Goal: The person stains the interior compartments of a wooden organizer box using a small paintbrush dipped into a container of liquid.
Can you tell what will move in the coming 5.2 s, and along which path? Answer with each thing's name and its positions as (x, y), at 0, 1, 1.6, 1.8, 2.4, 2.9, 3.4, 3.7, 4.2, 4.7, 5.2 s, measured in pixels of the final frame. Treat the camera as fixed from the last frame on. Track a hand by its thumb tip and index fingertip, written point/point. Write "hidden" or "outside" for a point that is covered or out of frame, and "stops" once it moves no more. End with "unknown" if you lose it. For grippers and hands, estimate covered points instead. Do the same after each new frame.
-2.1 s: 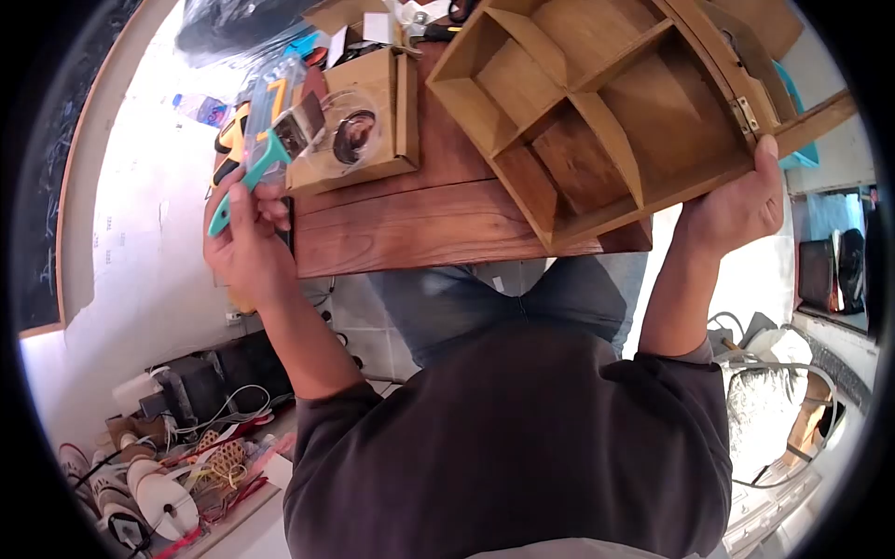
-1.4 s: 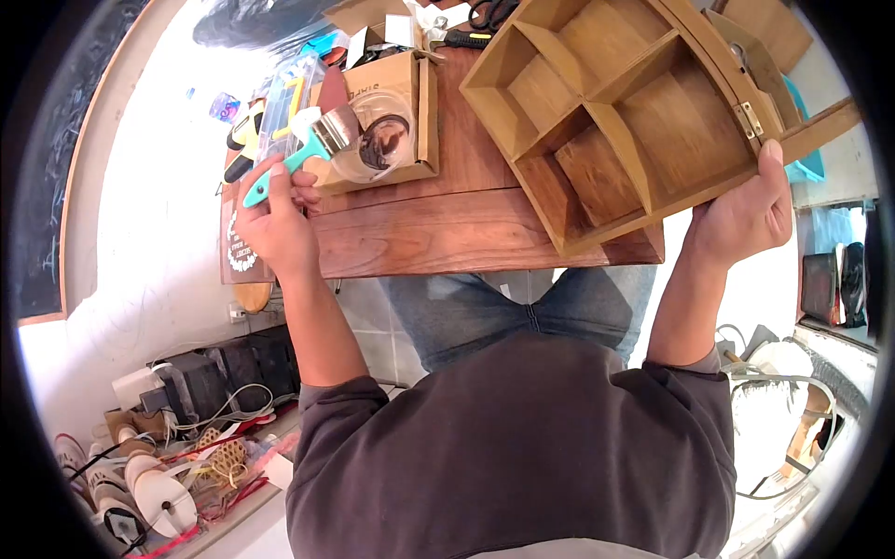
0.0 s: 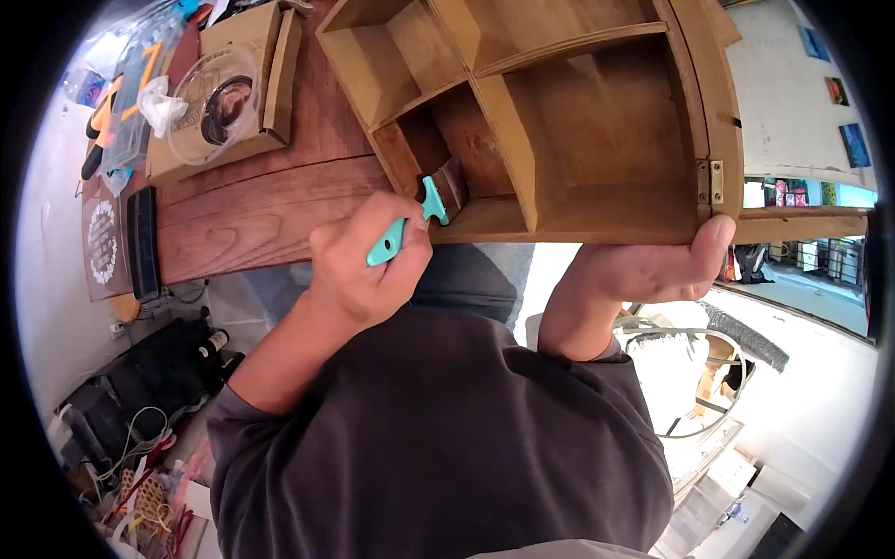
teal-handled paintbrush: (424, 205) (439, 214) (425, 189) (421, 180) (424, 204) (396, 203) (420, 216) (429, 189) (415, 208) (407, 205) (402, 213)
wooden organizer box with hinged lid: (510, 84) (496, 90) (483, 92) (480, 94) (474, 87) (472, 90) (469, 90) (468, 86) (480, 78) (477, 81) (479, 89)
left hand: (415, 225)/(414, 220) (400, 226)/(420, 213) (417, 220)/(419, 214) (400, 224)/(404, 207) (421, 222)/(418, 205) (420, 219)/(407, 204) (429, 229)/(422, 211) (446, 225)/(429, 213) (406, 214)/(423, 203) (394, 195)/(414, 201) (413, 214)/(401, 211)
right hand: (729, 224)/(689, 160) (715, 245)/(690, 179) (722, 235)/(706, 165) (721, 233)/(713, 169) (725, 240)/(687, 154) (725, 239)/(675, 155) (724, 238)/(678, 154) (725, 231)/(683, 151) (733, 216)/(697, 133) (724, 229)/(688, 151) (728, 240)/(692, 145)

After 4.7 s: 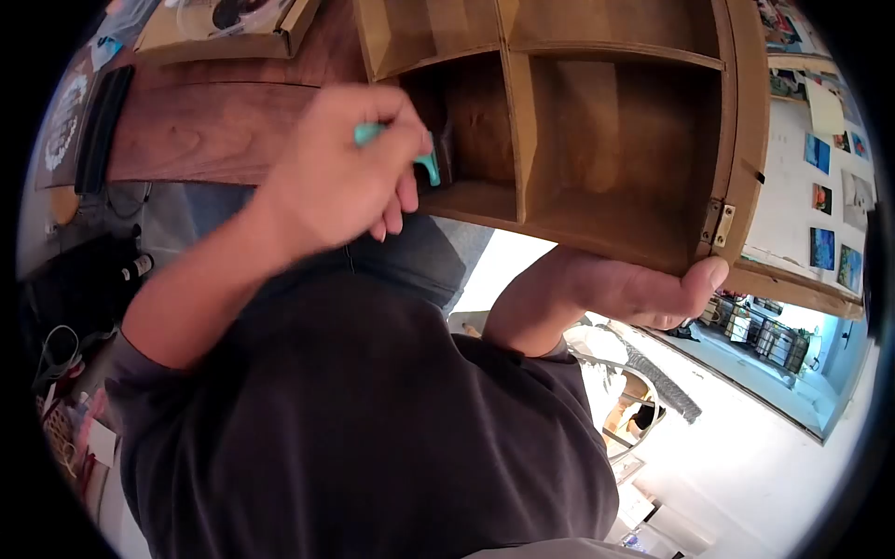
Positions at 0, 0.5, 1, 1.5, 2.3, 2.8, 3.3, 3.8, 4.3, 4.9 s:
teal-handled paintbrush: (417, 154) (409, 160) (423, 151) (414, 152) (440, 131) (406, 144) (421, 161) (399, 156) (438, 152) (415, 128)
wooden organizer box with hinged lid: (531, 63) (530, 70) (518, 67) (517, 65) (530, 67) (522, 82) (522, 90) (539, 96) (537, 94) (531, 91)
left hand: (408, 138)/(423, 153) (421, 165)/(409, 158) (436, 147)/(418, 153) (438, 157)/(421, 147) (440, 123)/(437, 135) (394, 129)/(401, 139) (432, 168)/(429, 150) (377, 176)/(383, 164) (418, 136)/(426, 132) (388, 120)/(398, 129)
right hand: (715, 270)/(698, 197) (718, 281)/(702, 193) (710, 297)/(696, 208) (713, 294)/(697, 207) (715, 301)/(704, 209) (714, 289)/(702, 202) (699, 275)/(697, 203) (707, 244)/(708, 190) (702, 256)/(711, 194) (677, 258)/(694, 200)

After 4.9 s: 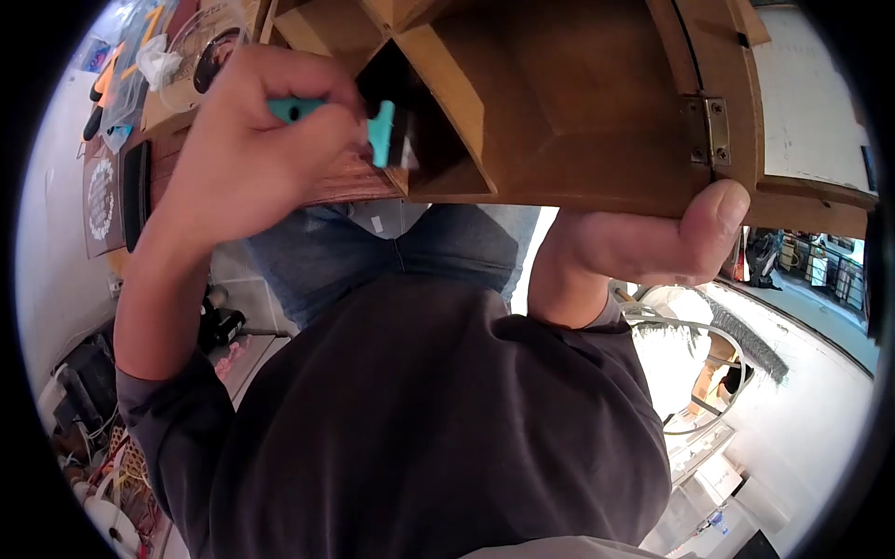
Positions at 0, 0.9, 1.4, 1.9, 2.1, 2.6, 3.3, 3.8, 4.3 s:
teal-handled paintbrush: (362, 127) (382, 147) (310, 147) (389, 150) (380, 122) (404, 160) (383, 172) (376, 180) (389, 144)
wooden organizer box with hinged lid: (456, 50) (458, 30) (452, 31) (458, 24) (462, 24) (468, 35) (460, 46) (460, 54) (457, 55)
left hand: (332, 130)/(350, 133) (389, 164)/(392, 146) (320, 142)/(313, 142) (394, 169)/(397, 146) (387, 140)/(391, 118) (406, 183)/(416, 163) (369, 181)/(392, 190) (358, 188)/(374, 189) (372, 160)/(387, 180)
right hand: (689, 186)/(698, 110) (715, 159)/(707, 97) (719, 152)/(724, 84) (733, 144)/(713, 73) (730, 156)/(710, 86) (745, 195)/(722, 115) (738, 233)/(712, 131) (720, 229)/(712, 130) (727, 231)/(710, 142)

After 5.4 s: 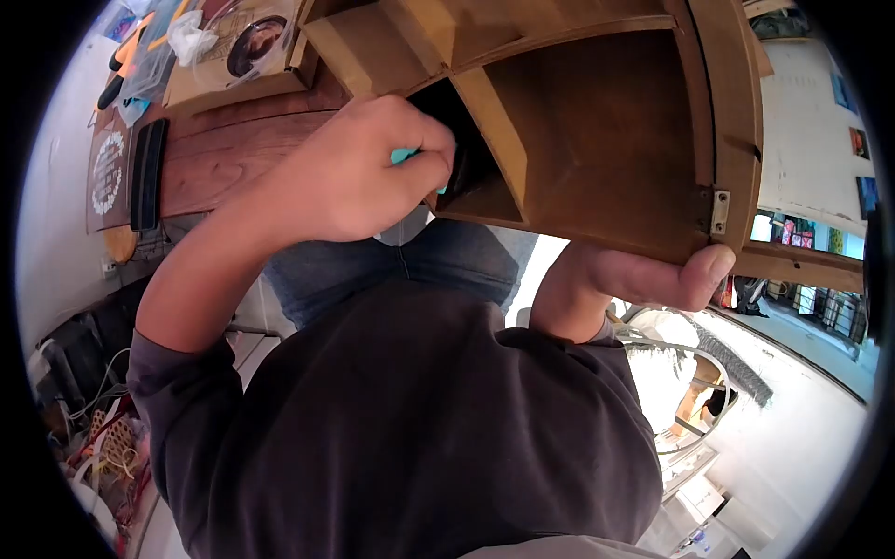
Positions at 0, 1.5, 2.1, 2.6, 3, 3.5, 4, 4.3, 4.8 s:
teal-handled paintbrush: (424, 161) (433, 158) (405, 180) (315, 170) (389, 116) (516, 109) (533, 163) (539, 146) outside
wooden organizer box with hinged lid: (492, 78) (508, 67) (514, 70) (589, 90) (545, 78) (494, 77) (485, 77) (488, 75) (491, 73)
left hand: (432, 162)/(423, 180) (423, 175)/(436, 184) (396, 178)/(402, 198) (236, 218)/(259, 210) (252, 151)/(316, 79) (510, 119)/(511, 98) (530, 158)/(522, 145) (549, 151)/(539, 134) unknown
right hand: (722, 257)/(712, 184) (740, 242)/(713, 149) (738, 231)/(720, 143) (721, 196)/(715, 140) (688, 179)/(679, 138) (654, 160)/(638, 136) (646, 151)/(627, 134) (645, 147)/(628, 129) (640, 119)/(621, 106)

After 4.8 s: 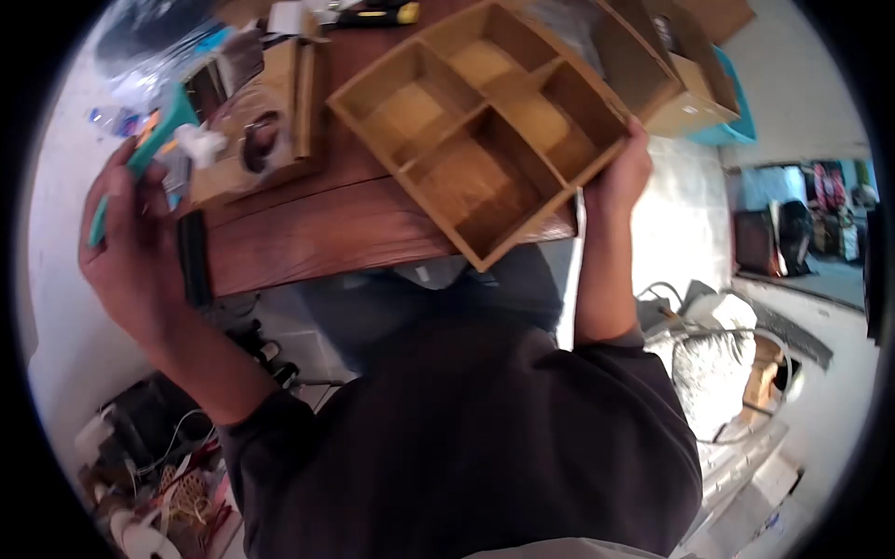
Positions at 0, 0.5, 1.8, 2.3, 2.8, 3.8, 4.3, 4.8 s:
teal-handled paintbrush: (168, 123) (220, 141) (210, 138) (219, 167) (178, 142) (403, 165) (418, 236) (433, 254)
wooden organizer box with hinged lid: (489, 106) (488, 106) (469, 108) (469, 108) (469, 108) (469, 108) (488, 118) (546, 103)
clear plastic stain container: (255, 134) (255, 134) (253, 141) (256, 133) (253, 119) stops
left hand: (124, 165)/(135, 136) (205, 154)/(204, 146) (201, 147)/(202, 135) (204, 197)/(212, 174) (152, 164)/(162, 150) (358, 144)/(390, 147) (378, 259)/(398, 238) (358, 317)/(377, 269)
right hand: (634, 120)/(613, 111) (621, 123)/(596, 114) (273, 98)/(280, 113) (272, 92)/(277, 104) (282, 77)/(292, 89) (631, 144)/(624, 132) (607, 156)/(589, 131) (667, 166)/(654, 128)

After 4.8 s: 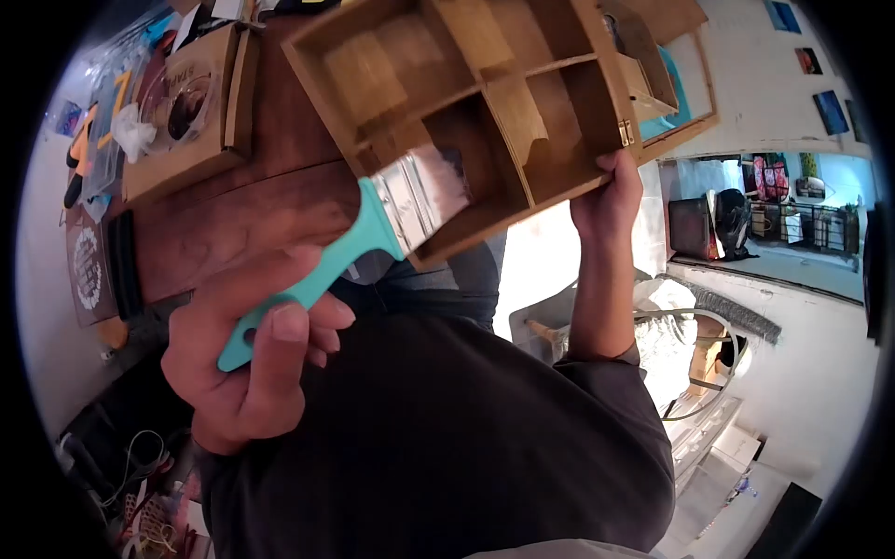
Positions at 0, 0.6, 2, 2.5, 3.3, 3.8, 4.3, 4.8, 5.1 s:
teal-handled paintbrush: (361, 235) (390, 157) (423, 134) (397, 117) (429, 144) (434, 148) (418, 147) (394, 145) (379, 151)
left hand: (282, 309)/(300, 254) (363, 208)/(385, 176) (411, 159)/(414, 141) (375, 102)/(384, 101) (442, 136)/(424, 138) (456, 142)/(434, 148) (431, 133)/(413, 140) (392, 140)/(380, 148) (378, 157)/(367, 163)
right hand: (606, 151)/(592, 114) (547, 167)/(573, 129) (540, 167)/(567, 135) (539, 166)/(564, 137) (539, 170)/(568, 136) stops

